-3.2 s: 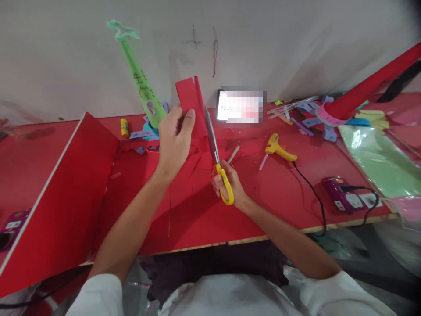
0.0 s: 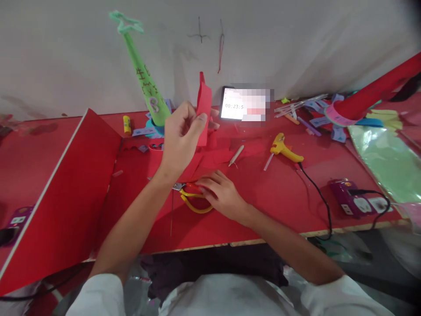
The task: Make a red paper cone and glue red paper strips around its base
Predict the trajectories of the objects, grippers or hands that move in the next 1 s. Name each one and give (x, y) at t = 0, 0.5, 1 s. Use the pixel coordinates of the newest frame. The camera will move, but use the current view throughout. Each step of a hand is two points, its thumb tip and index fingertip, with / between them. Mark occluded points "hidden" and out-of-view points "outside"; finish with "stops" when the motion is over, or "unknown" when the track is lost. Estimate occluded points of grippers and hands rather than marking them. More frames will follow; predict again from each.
red paper strip: (204, 112) (219, 157) (216, 168)
left hand: (211, 112)/(191, 131) (222, 176)/(213, 166) (217, 172)/(212, 176)
right hand: (202, 186)/(195, 186) (216, 158)/(215, 159) (218, 163)/(219, 165)

